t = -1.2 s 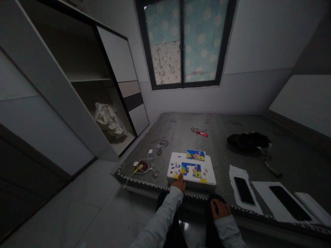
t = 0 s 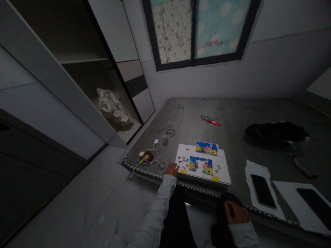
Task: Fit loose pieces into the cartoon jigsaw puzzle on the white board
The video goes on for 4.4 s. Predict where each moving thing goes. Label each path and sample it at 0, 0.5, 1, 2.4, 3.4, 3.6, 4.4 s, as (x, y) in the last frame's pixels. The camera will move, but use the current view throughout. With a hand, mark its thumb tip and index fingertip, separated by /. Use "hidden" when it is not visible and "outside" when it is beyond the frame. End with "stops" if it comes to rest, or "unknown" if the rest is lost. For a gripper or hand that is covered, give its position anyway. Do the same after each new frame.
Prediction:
small jigsaw puzzle piece: (178, 166) (178, 166) (184, 169) (190, 173) (196, 179) (199, 181) (179, 167)
left hand: (177, 168)/(177, 165) (177, 168)/(178, 166) (181, 167)/(183, 167) (188, 173)/(190, 174) (194, 178)/(194, 177) (198, 179)/(195, 178) (177, 166)/(177, 164)
right hand: (227, 203)/(225, 203) (226, 203)/(225, 204) (227, 203)/(225, 203) (227, 203)/(225, 204) (227, 204)/(225, 205) (223, 200)/(221, 200) (224, 194)/(222, 196)

